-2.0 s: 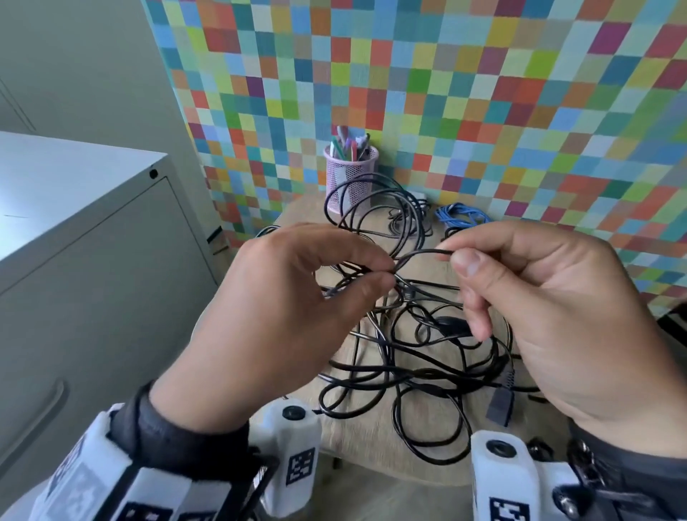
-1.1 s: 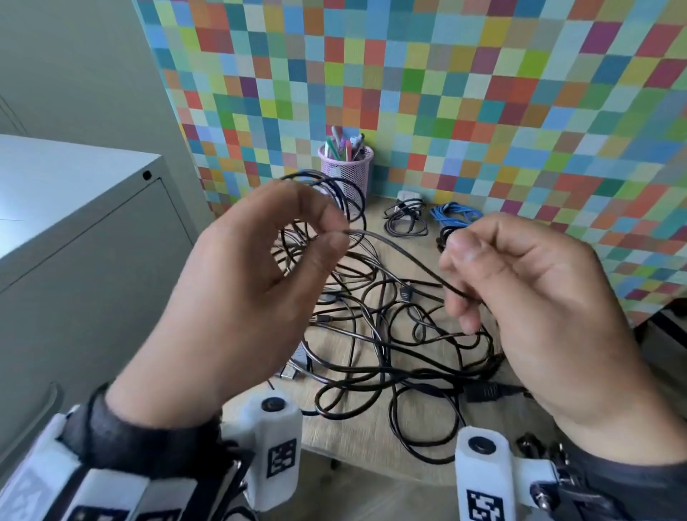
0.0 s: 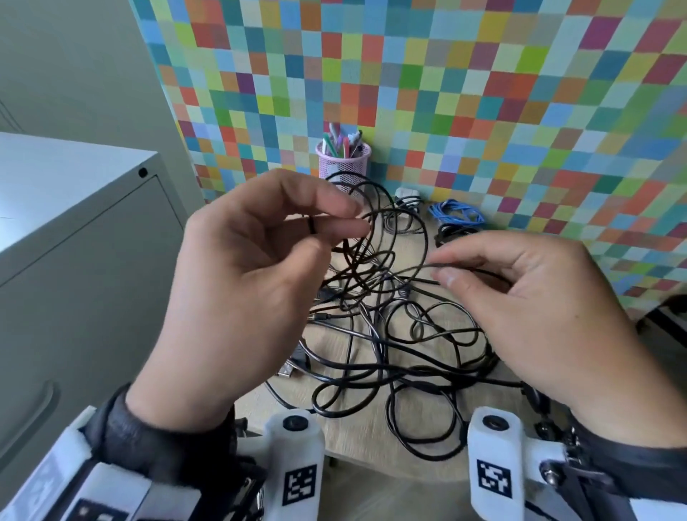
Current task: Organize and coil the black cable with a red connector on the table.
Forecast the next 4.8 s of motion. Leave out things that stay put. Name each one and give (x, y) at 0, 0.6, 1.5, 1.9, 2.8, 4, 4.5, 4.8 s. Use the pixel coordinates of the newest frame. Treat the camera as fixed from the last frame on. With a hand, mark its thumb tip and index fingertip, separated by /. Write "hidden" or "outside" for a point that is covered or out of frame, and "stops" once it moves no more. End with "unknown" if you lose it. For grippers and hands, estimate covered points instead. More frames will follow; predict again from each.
black cable with red inline switch: (370, 245) (386, 270) (379, 263) (379, 262) (359, 250) (395, 289) (382, 248) (329, 263)
left hand: (315, 251)/(345, 231) (387, 299)/(385, 292) (386, 265)/(373, 261) (368, 235)/(367, 250) (350, 251)/(347, 270) (375, 295)/(412, 194) (282, 169)/(311, 200) unknown
right hand: (436, 272)/(426, 265) (439, 263)/(460, 262) (429, 264)/(413, 282) (437, 252)/(419, 281) (464, 256)/(436, 244) (398, 291)/(378, 289) (415, 293)/(405, 297) (434, 288)/(420, 293)

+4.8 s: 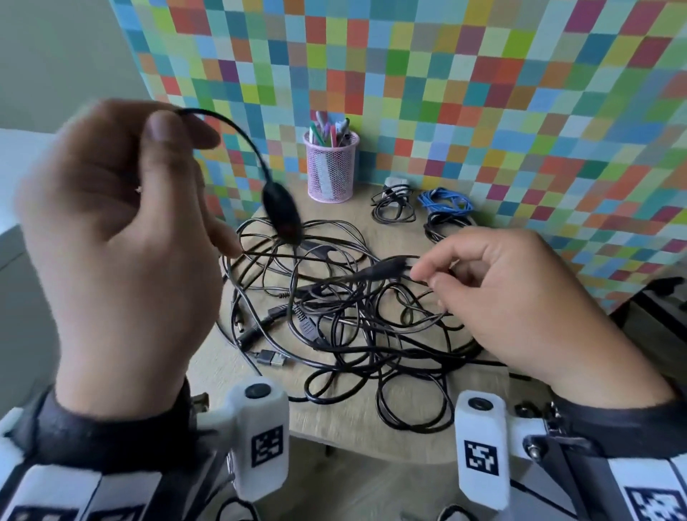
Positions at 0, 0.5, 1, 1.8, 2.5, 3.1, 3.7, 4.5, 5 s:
black cable with red inline switch: (317, 252) (299, 284) (348, 278) (370, 266) (377, 276) (383, 299) (374, 314) (377, 295) (374, 286)
right hand: (422, 274)/(408, 280) (404, 300)/(389, 261) (401, 275)/(365, 245) (406, 275)/(401, 248) (405, 272)/(394, 259) (407, 290)/(359, 268) (440, 284)/(391, 262) (398, 279)/(392, 289) (399, 279)/(397, 298)

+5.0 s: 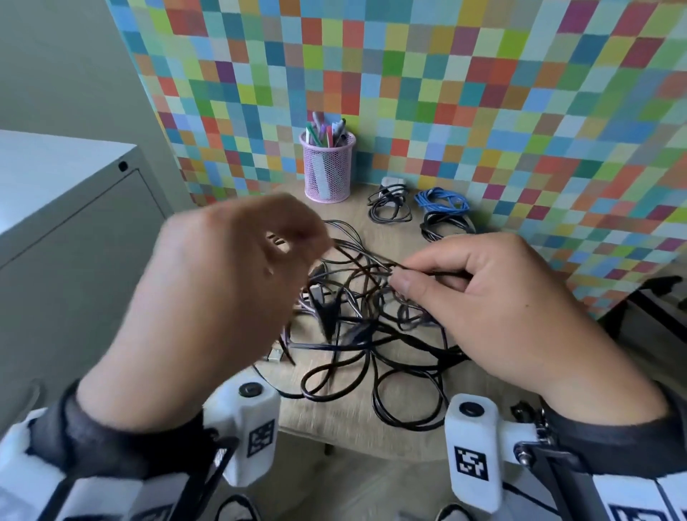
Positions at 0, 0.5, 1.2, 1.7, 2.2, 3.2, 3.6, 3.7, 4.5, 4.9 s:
black cable with red inline switch: (367, 285) (356, 266) (371, 265) (364, 289) (443, 246) (353, 203) (203, 156) (255, 177) (407, 195) (385, 220)
left hand: (337, 228)/(341, 233) (233, 189)/(238, 186) (333, 237)/(332, 244) (263, 215)/(279, 197) (341, 270)/(359, 262) (212, 146)/(243, 183) (217, 158)/(221, 176) (277, 191)/(285, 203) (299, 196)/(256, 217) (391, 267)/(309, 251)
right hand: (392, 277)/(390, 296) (436, 264)/(418, 256) (432, 256)/(405, 246) (417, 304)/(395, 269) (516, 178)/(509, 157) (433, 280)/(427, 239) (458, 230)/(453, 196) (407, 255)/(421, 172) (470, 209)/(460, 233) (438, 233)/(423, 259)

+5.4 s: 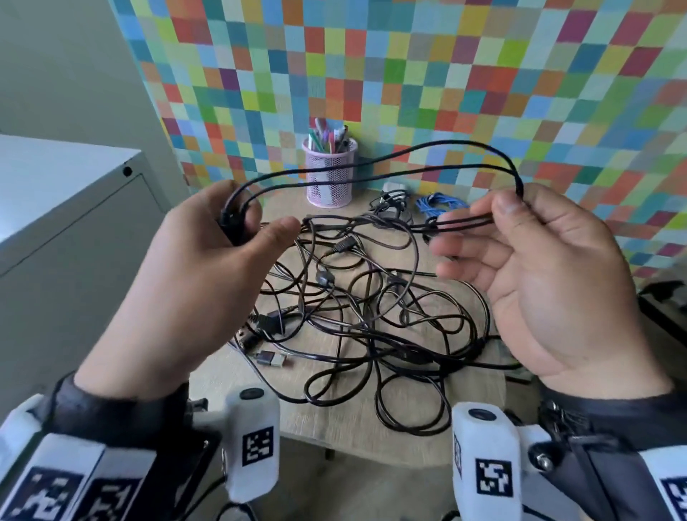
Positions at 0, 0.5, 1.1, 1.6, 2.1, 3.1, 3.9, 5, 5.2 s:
black cable with red inline switch: (376, 209) (368, 223) (373, 257) (364, 269) (355, 181) (364, 262) (386, 283) (390, 277) (389, 283)
left hand: (298, 216)/(248, 239) (304, 224)/(245, 239) (345, 244)/(300, 265) (313, 223)/(319, 259) (201, 174)/(206, 192) (359, 279)/(386, 234) (394, 295)/(394, 274) (364, 258)/(365, 272) (389, 262)/(388, 275)
right hand: (502, 199)/(481, 217) (459, 221)/(454, 233) (410, 261)/(393, 243) (415, 275)/(408, 256) (547, 190)/(535, 174) (406, 274)/(412, 240) (382, 289)/(376, 230) (414, 279)/(420, 255) (394, 289)/(405, 258)

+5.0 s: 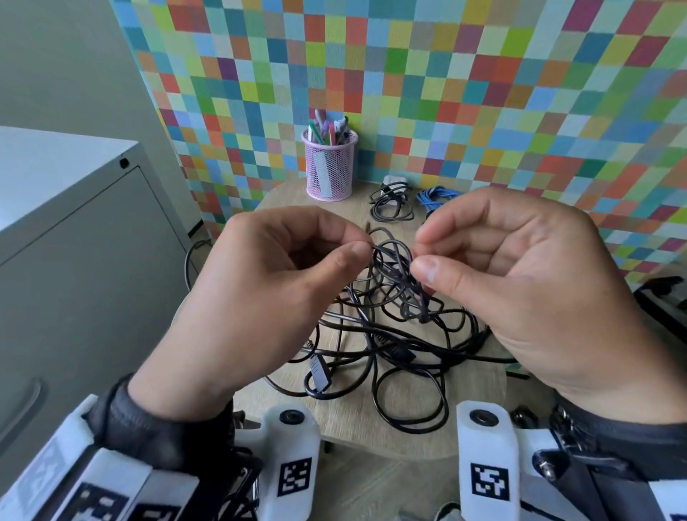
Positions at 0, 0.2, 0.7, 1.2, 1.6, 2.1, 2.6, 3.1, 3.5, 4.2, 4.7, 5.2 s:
black cable with red inline switch: (392, 269) (391, 275) (383, 268) (370, 250) (359, 245) (375, 251) (377, 247) (377, 252) (366, 252) (386, 267) (382, 265) (376, 257)
left hand: (366, 250)/(367, 263) (391, 253)/(390, 266) (388, 273)/(372, 294) (330, 235)/(344, 250) (324, 230)/(344, 235) (376, 250)/(386, 233) (373, 264)/(382, 274) (377, 261)/(377, 270) (334, 246)/(334, 248) (367, 262)/(359, 273) (372, 286)/(374, 262) (346, 252)/(357, 252)
right hand: (416, 270)/(423, 246) (396, 281)/(408, 249) (412, 265)/(421, 252) (473, 238)/(454, 203) (455, 239)/(453, 238) (409, 269)/(392, 257) (407, 242)/(387, 246) (397, 254)/(403, 280) (440, 233)/(435, 189) (421, 270)/(404, 273) (402, 267)/(408, 281) (402, 281)/(402, 275)

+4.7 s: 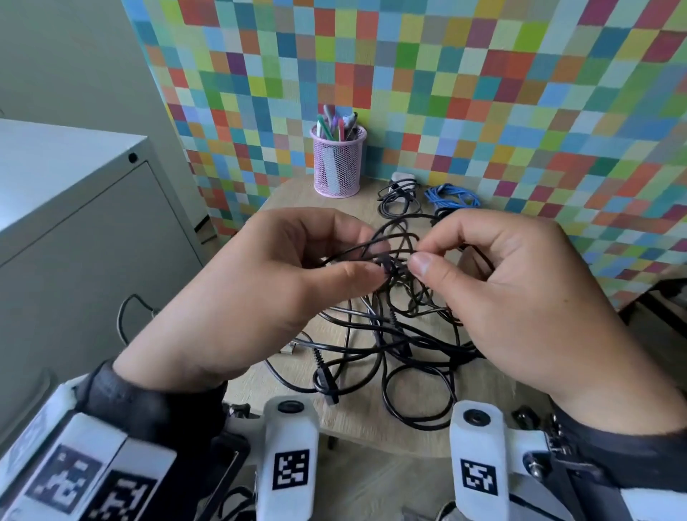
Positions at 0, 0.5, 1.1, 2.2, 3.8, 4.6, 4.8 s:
black cable with red inline switch: (395, 261) (388, 253) (381, 249) (390, 261) (385, 273) hidden hidden
left hand: (385, 282)/(387, 258) (357, 248)/(369, 248) (343, 227)/(343, 240) (358, 236)/(367, 242) (363, 238)/(352, 263) unknown
right hand: (415, 263)/(421, 277) (414, 278)/(414, 271) (422, 263)/(411, 253) (410, 279)/(410, 244) (420, 251)/(409, 237) unknown

